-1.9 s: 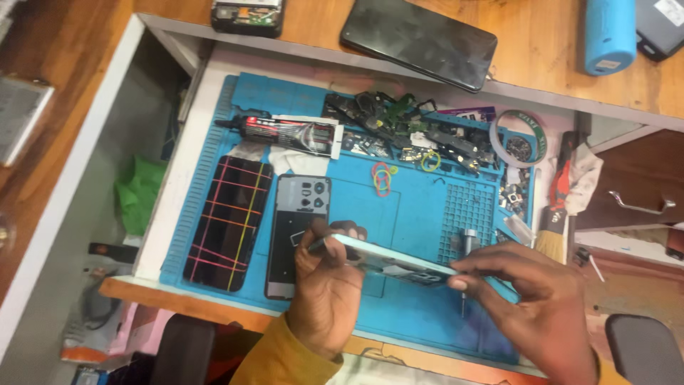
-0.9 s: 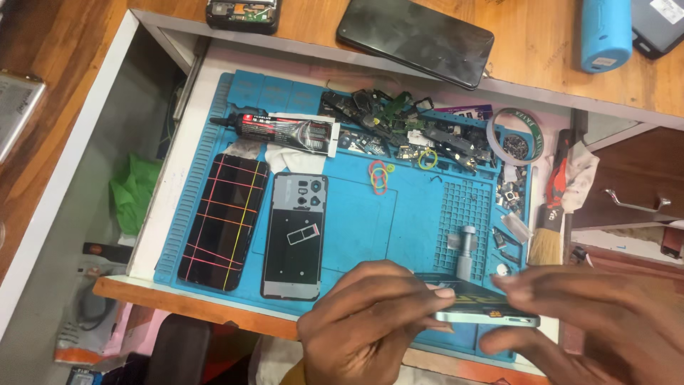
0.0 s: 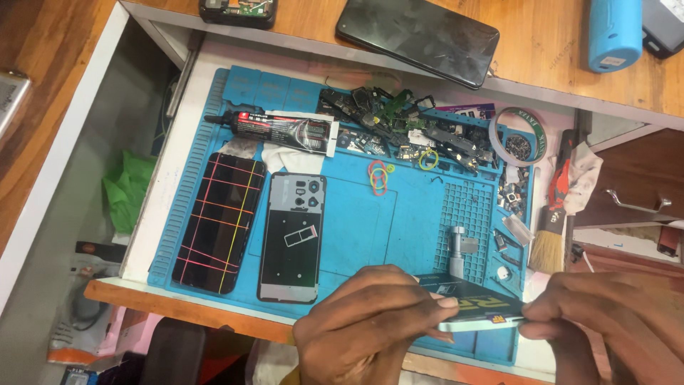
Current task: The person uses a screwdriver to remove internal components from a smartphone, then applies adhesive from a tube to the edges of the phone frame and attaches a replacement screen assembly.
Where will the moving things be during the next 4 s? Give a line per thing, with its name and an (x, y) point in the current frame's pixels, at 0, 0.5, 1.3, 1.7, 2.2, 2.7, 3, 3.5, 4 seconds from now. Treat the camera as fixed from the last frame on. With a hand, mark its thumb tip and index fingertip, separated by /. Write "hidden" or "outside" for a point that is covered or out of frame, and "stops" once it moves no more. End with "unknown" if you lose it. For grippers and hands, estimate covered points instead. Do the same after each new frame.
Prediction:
mint-edged smartphone with RF screen film: (468, 304) (460, 305) (466, 322) (461, 312) (466, 287) (431, 300) (432, 322) (382, 274) (388, 289)
left hand: (429, 310)/(444, 299) (440, 321)/(443, 311) (457, 382)/(464, 360) (471, 362)/(450, 331) (447, 318)/(426, 293) (443, 327)/(422, 290) (454, 345)/(431, 312) (366, 285)/(344, 253) (379, 294)/(348, 275)
right hand: (531, 309)/(543, 302) (507, 343)/(526, 319) outside/(516, 373) (513, 362)/(512, 326) (514, 304)/(524, 274) (465, 298)/(472, 281) (465, 314)/(477, 301) (421, 295)/(427, 274) (412, 305)/(422, 284)

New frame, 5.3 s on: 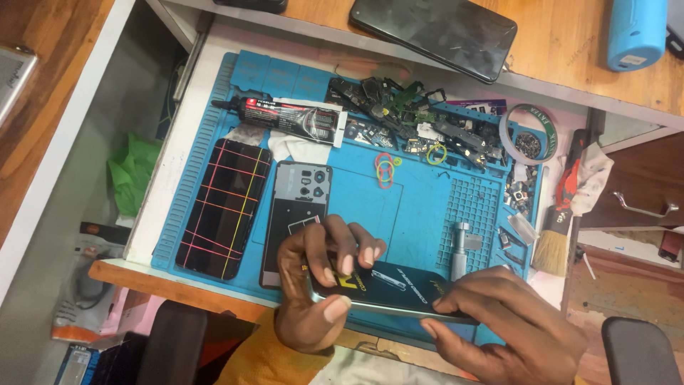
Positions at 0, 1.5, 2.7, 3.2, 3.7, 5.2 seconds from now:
mint-edged smartphone with RF screen film: (393, 290) (412, 324) (441, 281) (459, 296) (461, 297) (446, 294)
left hand: (349, 298)/(320, 280) (369, 228)/(460, 181) (372, 210)/(439, 197) (427, 252)/(436, 179) (446, 291)/(441, 188) (423, 282)/(430, 245)
right hand: (425, 318)/(445, 294) (458, 304)/(381, 312) (459, 310)/(420, 256) (492, 284)/(443, 268) (496, 285)/(430, 276) (484, 303)/(427, 274)

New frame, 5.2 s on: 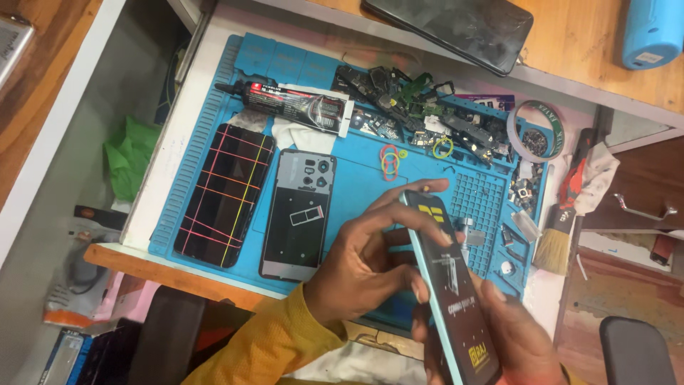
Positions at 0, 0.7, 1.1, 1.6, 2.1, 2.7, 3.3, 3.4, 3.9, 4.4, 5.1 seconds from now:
mint-edged smartphone with RF screen film: (453, 289) (459, 258) (457, 258) (449, 255) (450, 255) (448, 256) (448, 258) (448, 258) (449, 261) (447, 259) (445, 258)
left hand: (433, 276)/(442, 238) (432, 262)/(438, 175) (432, 251)/(434, 175) (423, 234)/(428, 173) (428, 239)/(429, 175) (421, 231)/(428, 176) (424, 234)/(429, 176) (426, 238)/(429, 178) (428, 239)/(430, 180) (423, 233)/(429, 178) (413, 223)/(428, 177)
right hand: (491, 299)/(432, 268) (460, 279)/(456, 235) (443, 306)/(447, 242) (469, 274)/(442, 244) (450, 280)/(440, 243) (464, 274)/(444, 246) (460, 270)/(435, 245) (452, 278)/(436, 246) (433, 286)/(432, 247) (434, 303)/(432, 251) (464, 283)/(437, 248)

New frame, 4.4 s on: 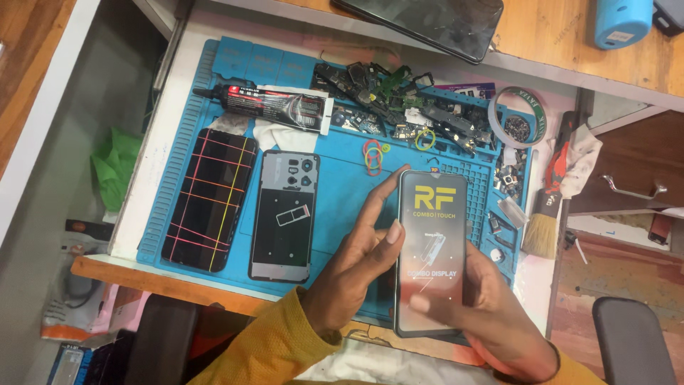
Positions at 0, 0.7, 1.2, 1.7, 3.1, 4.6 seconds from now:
left hand: (400, 228)/(408, 173) (391, 218)/(407, 172) (386, 217)/(404, 174) (396, 227)/(404, 171) (395, 223)/(408, 173) (392, 231)/(382, 170)
right hand: (421, 296)/(418, 245) (449, 275)/(423, 242) (454, 270)/(428, 245) (441, 258)/(420, 242) (450, 258)/(425, 241) (474, 242)/(406, 242)

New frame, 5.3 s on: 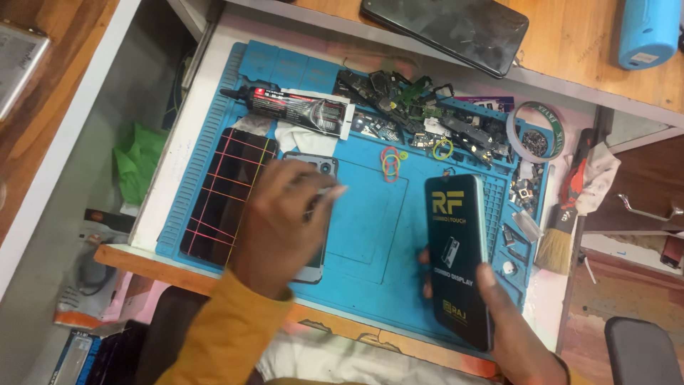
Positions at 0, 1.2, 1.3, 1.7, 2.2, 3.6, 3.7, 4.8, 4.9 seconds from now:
mint-edged smartphone with RF screen film: (457, 260) (447, 283) (449, 285) (453, 297) (460, 298) (445, 310) stops
grey and black phone back cover: (305, 218) (305, 218) (305, 218) (305, 218) (305, 225) (310, 206) (323, 218) (314, 265) (313, 269)
small SIM card tray: (333, 194) (369, 266) stops
black and red glue tube: (293, 108) (293, 108) (293, 108) (293, 108) (293, 108) (293, 108) (293, 108) (251, 113) (248, 112)
left hand: (338, 196)/(335, 183) (335, 225)/(275, 192) (336, 226)/(273, 203) (337, 232)/(266, 220) (333, 234)/(275, 225) (308, 200)/(262, 134) (323, 215)/(293, 153) (318, 262)/(277, 157) (312, 264)/(312, 183)
right hand: (488, 258)/(442, 243) (416, 293)/(464, 216) (415, 299)/(460, 217) (421, 308)/(487, 218) (449, 282)/(463, 253) (493, 251)/(506, 243) (553, 227)/(562, 214) (258, 129)/(251, 91) (246, 130)/(242, 81)

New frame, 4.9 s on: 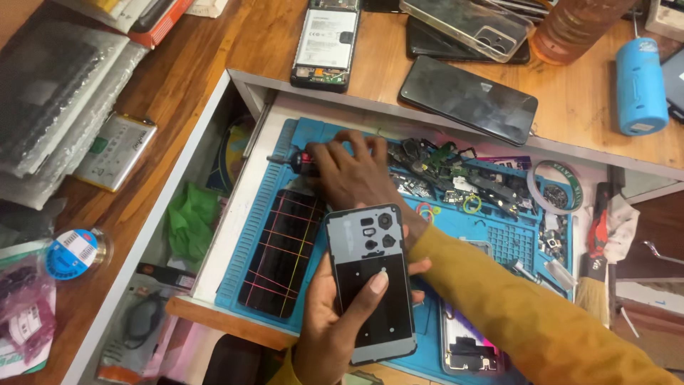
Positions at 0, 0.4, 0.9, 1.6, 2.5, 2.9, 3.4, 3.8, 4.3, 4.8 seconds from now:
grey and black phone back cover: (371, 283) (361, 283) (369, 271) (429, 280) (393, 284) (394, 285) (425, 309) stops
black and red glue tube: (312, 165) (417, 240) (446, 324) (650, 356) (646, 288) (547, 295) (463, 333) (457, 331) stops
left hand: (380, 272)/(370, 215) (343, 263)/(364, 257) (349, 250)/(365, 246) (423, 252)/(440, 236) (328, 230)/(385, 211) (335, 222)/(394, 205) (365, 243)/(441, 235) (364, 245)/(443, 239) stops
right hand: (310, 178)/(310, 143) (402, 259)/(406, 217) (444, 339)/(448, 303) (675, 353)/(630, 309) outside/(634, 272) (596, 290)/(528, 262) (513, 344)/(452, 293) (496, 338)/(445, 294) (497, 344)/(444, 304) (509, 352)/(453, 302)

